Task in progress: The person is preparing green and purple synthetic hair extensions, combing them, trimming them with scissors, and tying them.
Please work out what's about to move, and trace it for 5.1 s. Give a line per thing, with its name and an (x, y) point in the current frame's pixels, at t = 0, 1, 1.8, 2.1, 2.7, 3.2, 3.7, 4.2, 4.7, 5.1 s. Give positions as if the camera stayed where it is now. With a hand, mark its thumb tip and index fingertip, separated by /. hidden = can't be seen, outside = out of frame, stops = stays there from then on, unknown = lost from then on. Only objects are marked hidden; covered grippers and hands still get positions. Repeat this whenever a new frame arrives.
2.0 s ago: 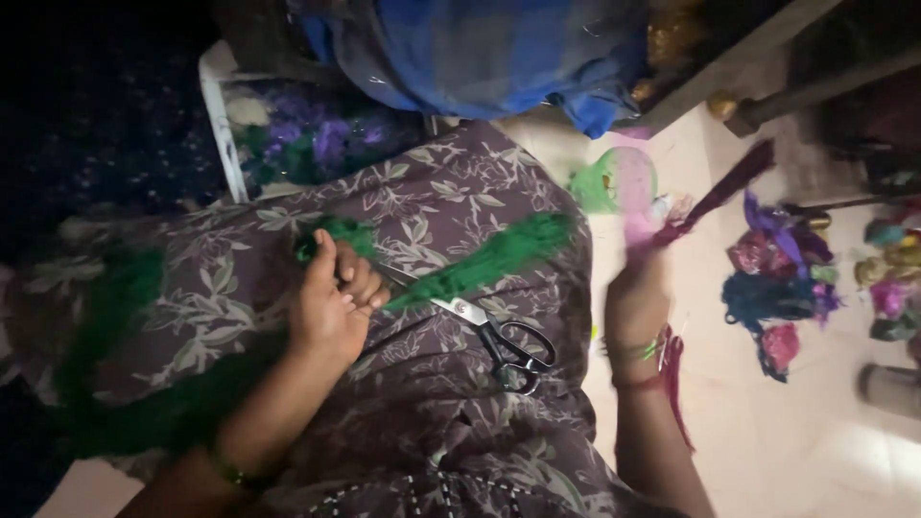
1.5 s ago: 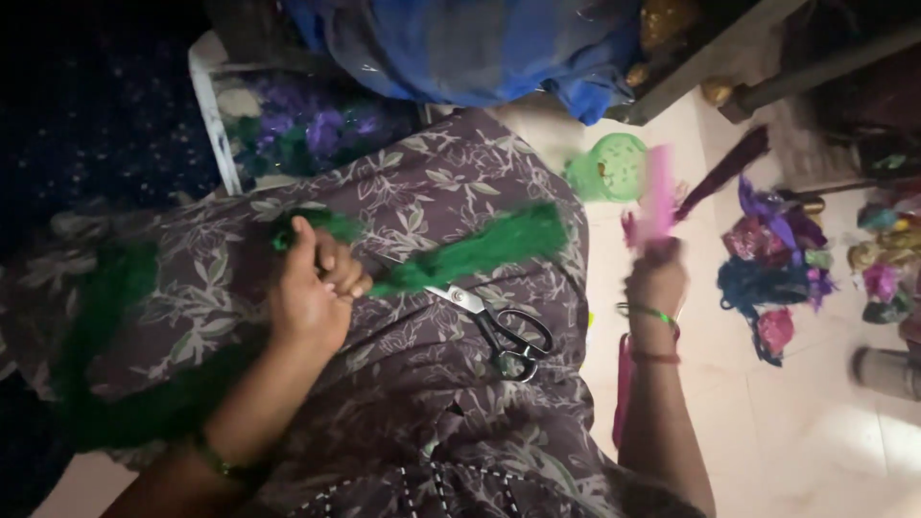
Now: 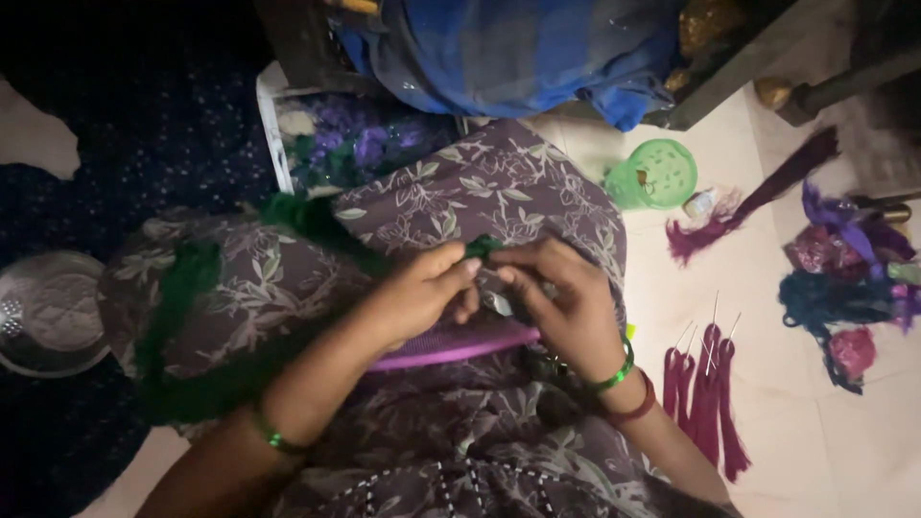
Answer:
pink plastic comb: (453, 345) (453, 345) (453, 345) (453, 345) (453, 345) (453, 345) (453, 345) (453, 345) (455, 375) (609, 218)
green synthetic hair bundle: (479, 250) (488, 258) (473, 262) (482, 258) (481, 276) (481, 221) (572, 231) (519, 251) (506, 241) (490, 270)
left hand: (478, 272)/(475, 287) (488, 273)/(476, 256) (469, 265)/(460, 264) (468, 260)/(467, 259) (464, 286)/(457, 271) (483, 230)/(506, 208) (545, 210)/(540, 206) (461, 289)/(456, 288) (462, 244)/(452, 260) (429, 302)/(428, 307)
right hand: (504, 276)/(499, 254) (508, 274)/(509, 254) (486, 279)/(489, 254) (505, 277)/(508, 257) (546, 250)/(535, 244) (482, 266)/(486, 231) (693, 196)/(654, 200) (702, 170)/(693, 169) (522, 359)/(508, 339) (627, 255)/(640, 254)

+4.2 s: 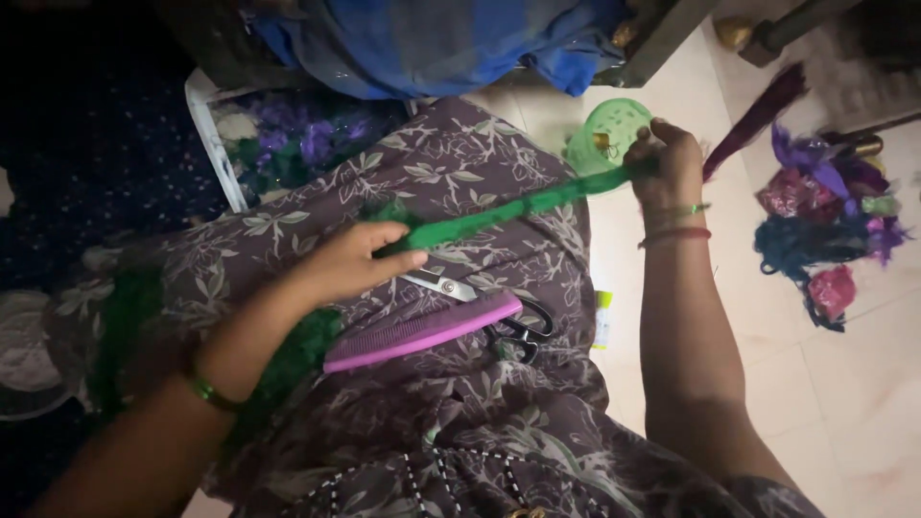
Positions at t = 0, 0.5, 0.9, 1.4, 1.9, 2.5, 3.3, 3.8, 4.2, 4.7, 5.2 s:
pink plastic comb: (420, 332) (419, 351) (568, 176) (666, 143) (657, 134) (577, 155) (543, 175) (548, 172) (585, 156) (637, 155) (517, 209)
green synthetic hair bundle: (482, 220) (460, 210) (450, 242) (445, 243) (452, 253) (456, 253) (447, 250) (448, 247) (450, 244) (442, 245) (429, 235)
left hand: (422, 265)/(419, 264) (413, 218)/(408, 236) (390, 281)/(391, 286) (356, 296)/(366, 290) (359, 313)/(373, 303) (354, 301)/(368, 304) (347, 307)/(345, 300) (347, 311)/(350, 307) (332, 307)/(337, 299) (324, 300)/(329, 291) (319, 302)/(321, 293)
right hand: (661, 118)/(653, 118) (490, 328)/(473, 309) (592, 213)/(606, 210) (657, 186)/(664, 196) (646, 177)/(661, 185) (597, 201)/(611, 202) (579, 222)/(587, 215) (582, 228)/(591, 215) (607, 217)/(605, 202) (640, 218)/(642, 209) (579, 257)/(571, 231)

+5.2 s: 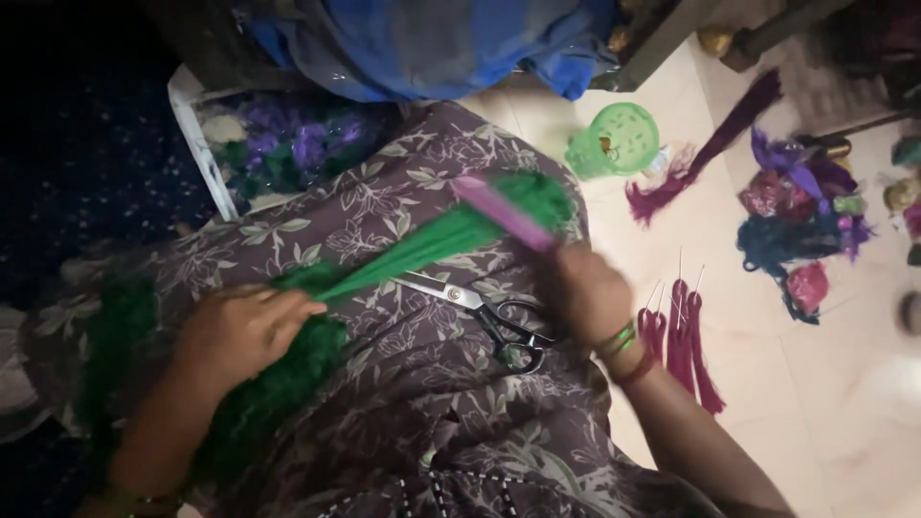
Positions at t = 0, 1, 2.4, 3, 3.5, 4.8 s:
pink plastic comb: (511, 219) (458, 252) (488, 290) stops
green synthetic hair bundle: (424, 246) (417, 250) (258, 141) (426, 115) (380, 177) (316, 173)
left hand: (312, 314)/(313, 304) (315, 318)/(297, 313) (154, 6)/outside (290, 110)/(294, 93) (316, 193)/(321, 179) (268, 69)/(208, 4)
right hand: (572, 268)/(565, 242) (537, 282)/(535, 275) (339, 107)/(340, 105) (584, 120)/(589, 125) (442, 188)/(443, 175) (419, 157)/(421, 158)

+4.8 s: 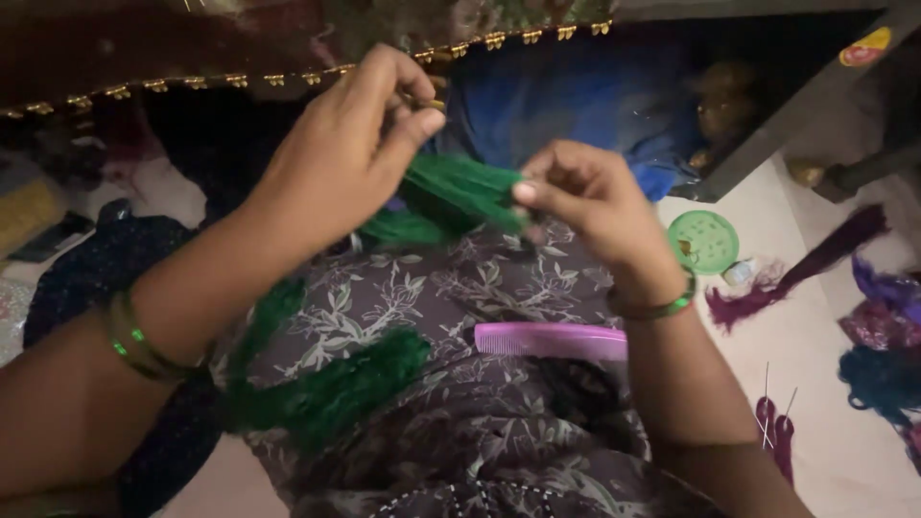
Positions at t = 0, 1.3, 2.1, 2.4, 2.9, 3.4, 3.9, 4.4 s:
green synthetic hair bundle: (453, 191) (490, 216) (510, 213) (497, 227) (486, 241) (463, 220) (465, 233) (447, 211)
left hand: (447, 121)/(423, 87) (411, 214)/(418, 211) (430, 194)/(428, 193) (467, 204)/(460, 199) (462, 226)/(466, 224) (419, 213)/(414, 235) (433, 221)/(436, 239) (428, 201)/(431, 223)
right hand: (521, 192)/(521, 194) (608, 218)/(607, 223) (684, 264)/(677, 262) (626, 233)/(631, 213) (532, 253)/(526, 247) (571, 202)/(572, 208) (613, 238)/(617, 249) (478, 243)/(471, 233)

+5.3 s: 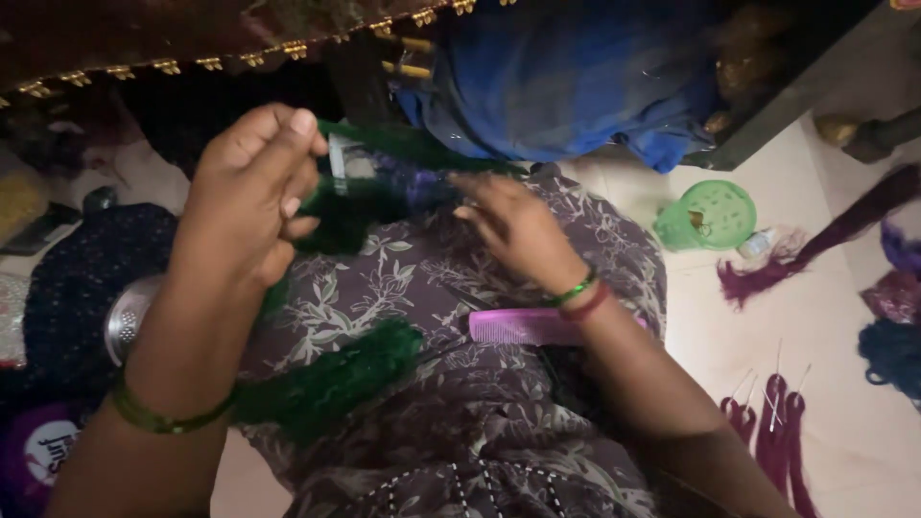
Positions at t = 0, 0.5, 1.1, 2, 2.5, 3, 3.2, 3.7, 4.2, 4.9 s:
green synthetic hair bundle: (367, 165) (322, 211) (329, 178) (467, 190) (547, 197) (452, 224) (412, 236) (425, 189) (434, 145) (436, 169)
thin green hair strand: hidden hidden hidden (104, 186) (310, 313) (293, 331) stops
left hand: (305, 116)/(313, 153) (201, 108)/(216, 139) (329, 80)/(341, 112) (118, 170)/(119, 170) (297, 390)/(290, 381) (306, 354)/(238, 318) (409, 300)/(407, 185) (452, 170)/(430, 156) (409, 125)/(383, 102) (413, 138)/(404, 109)
right hand: (485, 210)/(461, 175) (710, 261)/(709, 251) (344, 194)/(330, 163) unknown

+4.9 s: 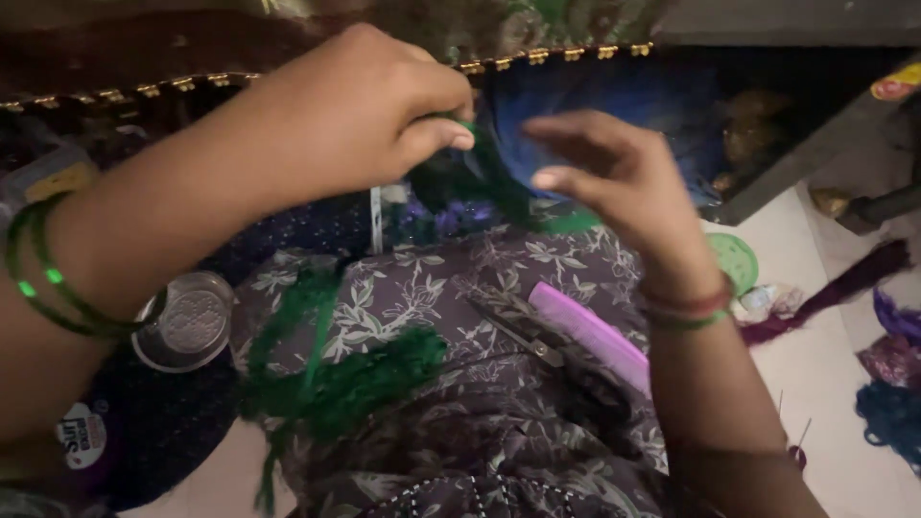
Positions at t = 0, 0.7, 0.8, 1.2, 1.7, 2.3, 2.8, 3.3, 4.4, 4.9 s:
green synthetic hair bundle: (482, 176) (536, 172) (535, 170) (549, 177) (491, 204) (452, 182) (616, 235) hidden (549, 222) (492, 191)
thin green hair strand: hidden hidden hidden hidden hidden hidden (337, 165) (386, 214) (419, 292) (419, 292)
left hand: (467, 146)/(461, 122) (427, 159)/(428, 145) (435, 162)/(433, 144) (473, 159)/(457, 139) (424, 170)/(413, 199) (463, 133)/(466, 147) (273, 125)/(288, 127) (409, 277)/(398, 282) (489, 197)/(488, 213) (486, 186)/(480, 166)
right hand: (534, 181)/(531, 130) (693, 193)/(687, 196) (713, 202)/(705, 203) (697, 211)/(698, 190) (591, 226)/(587, 233) (458, 212)/(457, 187) (691, 294)/(685, 301) (822, 265)/(818, 278) (673, 224)/(667, 229) (512, 209)/(506, 196)

